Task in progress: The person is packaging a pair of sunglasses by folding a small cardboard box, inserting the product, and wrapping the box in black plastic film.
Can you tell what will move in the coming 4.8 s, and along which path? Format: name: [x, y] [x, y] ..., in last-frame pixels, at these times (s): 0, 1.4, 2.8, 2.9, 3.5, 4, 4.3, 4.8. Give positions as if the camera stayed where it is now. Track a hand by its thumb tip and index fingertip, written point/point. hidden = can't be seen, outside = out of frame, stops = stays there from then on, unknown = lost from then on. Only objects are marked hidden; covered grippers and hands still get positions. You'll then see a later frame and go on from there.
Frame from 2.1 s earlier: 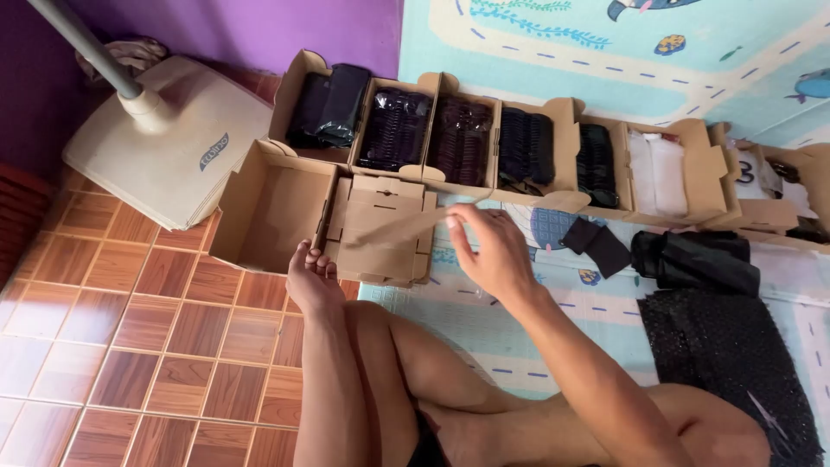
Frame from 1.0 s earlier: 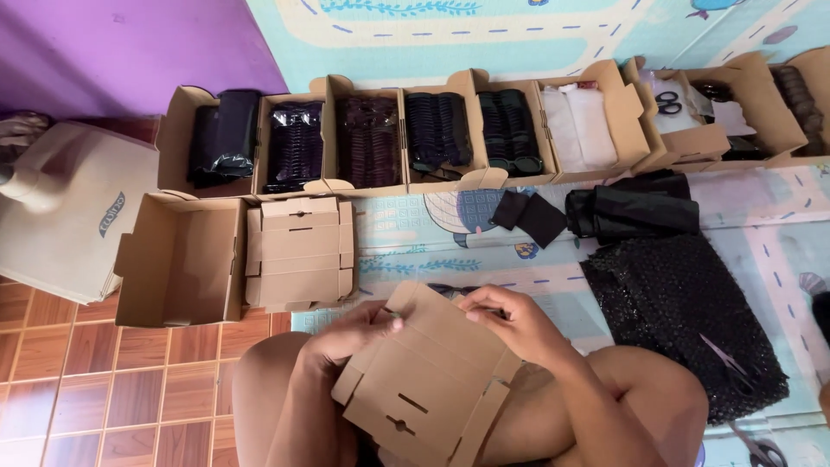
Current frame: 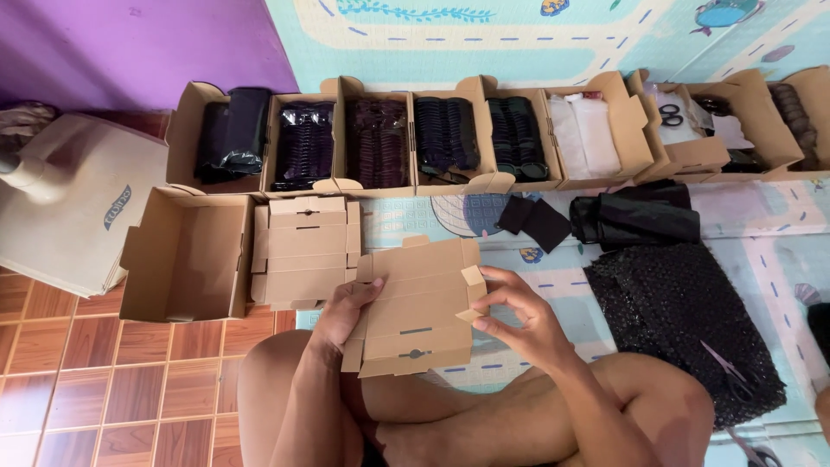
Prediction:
small brown folding cardboard box: [415, 306] [428, 277] [422, 256] [424, 256] [432, 260] [442, 256] [437, 255] [435, 263]
left hand: [375, 286]/[375, 301] [380, 284]/[370, 251] [363, 277]/[372, 270] [386, 285]/[380, 261] [410, 288]/[394, 278] [418, 287]/[410, 287] [408, 281]/[406, 278] [418, 290]/[400, 279]
right hand: [474, 324]/[475, 308] [480, 286]/[483, 251] [457, 298]/[472, 244] [459, 293]/[477, 242] [465, 285]/[485, 247] [456, 284]/[449, 307] [463, 281]/[451, 287] [457, 286]/[463, 268]

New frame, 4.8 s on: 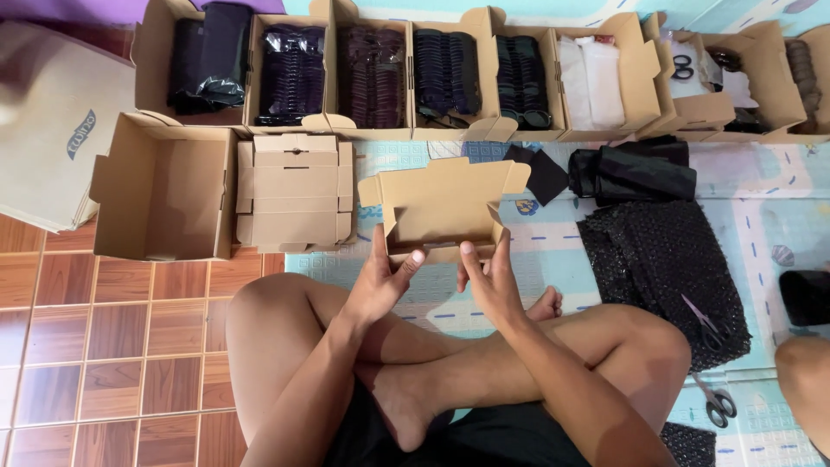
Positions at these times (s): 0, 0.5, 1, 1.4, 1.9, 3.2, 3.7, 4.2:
small brown folding cardboard box: [444, 218] [455, 234] [464, 250] [465, 249] [440, 215] [450, 240] [454, 271] [448, 311]
left hand: [425, 245]/[405, 233] [431, 251]/[422, 243] [434, 252]/[423, 245] [442, 254]/[437, 285] [419, 250]/[413, 271] [394, 237]/[384, 230] [386, 236]/[395, 244] [448, 271]/[471, 299]
right hand: [467, 243]/[473, 224] [458, 254]/[457, 260] [461, 253]/[455, 267] [460, 253]/[452, 271] [473, 237]/[462, 239] [502, 231]/[510, 224] [541, 225]/[511, 229] [496, 238]/[468, 252]

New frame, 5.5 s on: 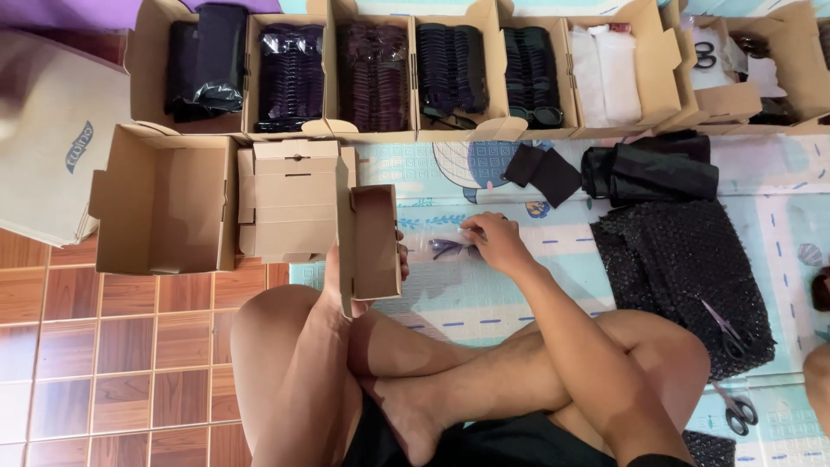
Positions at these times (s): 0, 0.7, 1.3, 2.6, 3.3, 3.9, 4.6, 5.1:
small brown folding cardboard box: [370, 243] [390, 244] [416, 305] [439, 222] [466, 237] [438, 211] stops
sunglasses in a clear plastic bag: [455, 248] [533, 215] [450, 301] [457, 244] [452, 253] [440, 234] stops
left hand: [357, 227]/[394, 231] [361, 211]/[401, 229] [423, 277]/[433, 279] [388, 218]/[399, 216] [432, 241]/[428, 223] [397, 222]/[397, 205] [422, 262]/[402, 196] [413, 250]/[402, 206]
right hand: [466, 233]/[463, 230] [521, 211]/[503, 215] [461, 287]/[462, 286] [488, 234]/[480, 231] [473, 247]/[469, 243] [473, 249]/[487, 219] [486, 239]/[490, 223] [481, 243]/[489, 224]

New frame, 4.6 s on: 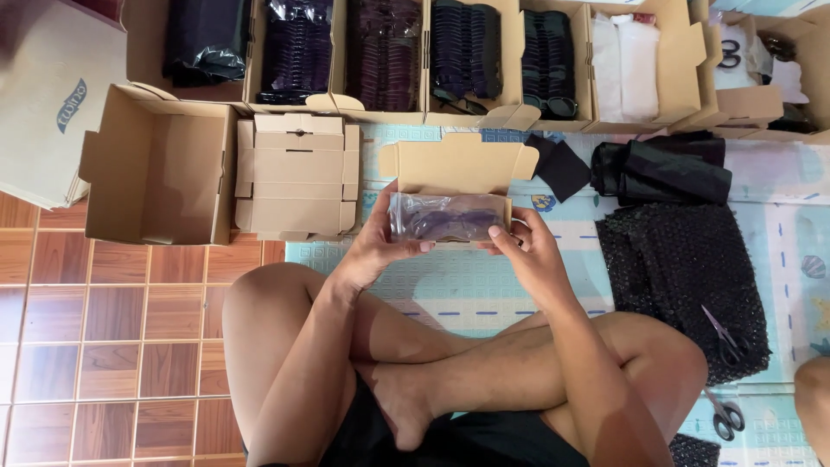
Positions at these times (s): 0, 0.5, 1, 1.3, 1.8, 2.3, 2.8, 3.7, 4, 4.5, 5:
small brown folding cardboard box: [451, 197] [446, 199] [464, 212] [461, 217] [462, 215] [461, 207] stops
sunglasses in a clear plastic bag: [447, 221] [443, 219] [458, 231] [459, 239] [461, 236] [457, 229] stops
left hand: [427, 249]/[410, 178] [417, 235]/[409, 189] [430, 222]/[435, 207] [421, 232]/[427, 214] [421, 223]/[426, 213] [413, 234]/[395, 184] [407, 226]/[427, 200] [409, 242]/[422, 207] [401, 229]/[416, 214] [417, 219]/[421, 220] [420, 227]/[403, 187]
right hand: [494, 230]/[499, 212] [489, 233]/[498, 213] [504, 216]/[511, 219] [501, 222]/[507, 224] [505, 221]/[504, 223] [507, 220]/[506, 215] [504, 222]/[523, 219] [499, 225]/[514, 217] [497, 226]/[511, 218] [494, 224]/[502, 207] [518, 203]/[514, 202]

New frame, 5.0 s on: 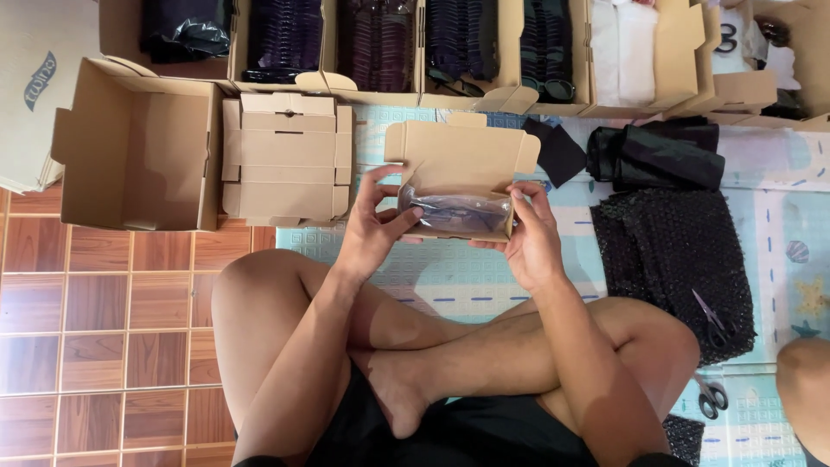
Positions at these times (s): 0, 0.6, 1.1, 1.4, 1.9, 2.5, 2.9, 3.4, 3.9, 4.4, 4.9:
small brown folding cardboard box: [456, 192] [450, 198] [448, 205] [449, 209] [441, 207] [424, 235] [427, 239] [428, 241] [439, 248] [457, 230] [459, 238]
left hand: [419, 213]/[401, 170] [383, 184]/[376, 160] [367, 176]/[394, 173] [392, 198]/[402, 165] [389, 197]/[393, 173] [398, 192]/[389, 162] [403, 196]/[404, 165] [406, 198]/[408, 166] [413, 202]/[435, 192] [457, 258]/[441, 236] [451, 251]/[443, 238]
right hand: [520, 188]/[515, 187] [544, 180]/[506, 180] [516, 194]/[495, 178] [510, 202]/[499, 178] [499, 202]/[500, 191] [437, 242]/[450, 240] [436, 242]/[447, 226] [434, 241]/[447, 226] [430, 258]/[469, 204] [470, 210]/[483, 193] [478, 205]/[480, 199]

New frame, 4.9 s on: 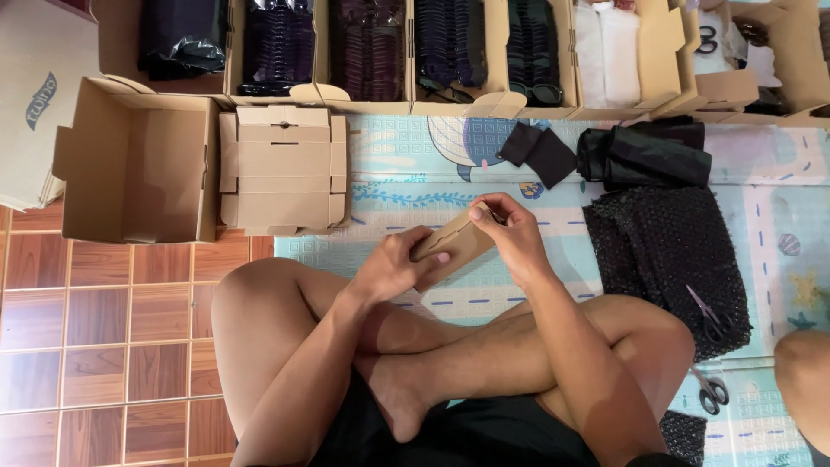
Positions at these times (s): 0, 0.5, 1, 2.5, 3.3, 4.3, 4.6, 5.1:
small brown folding cardboard box: [453, 244] [451, 242] [451, 254] [444, 196] [437, 208] stops
left hand: [444, 257]/[436, 245] [450, 245]/[438, 239] [458, 247]/[453, 230] [401, 190]/[387, 193] [399, 222]/[390, 208] [399, 224]/[389, 214] [402, 225]/[391, 215] [406, 222]/[394, 211]
right hand: [469, 211]/[472, 205] [462, 215]/[463, 207] [450, 229]/[448, 204] [482, 193]/[496, 165] [471, 217]/[481, 204] [469, 218]/[483, 207] [470, 219]/[483, 208] [477, 217]/[488, 205]

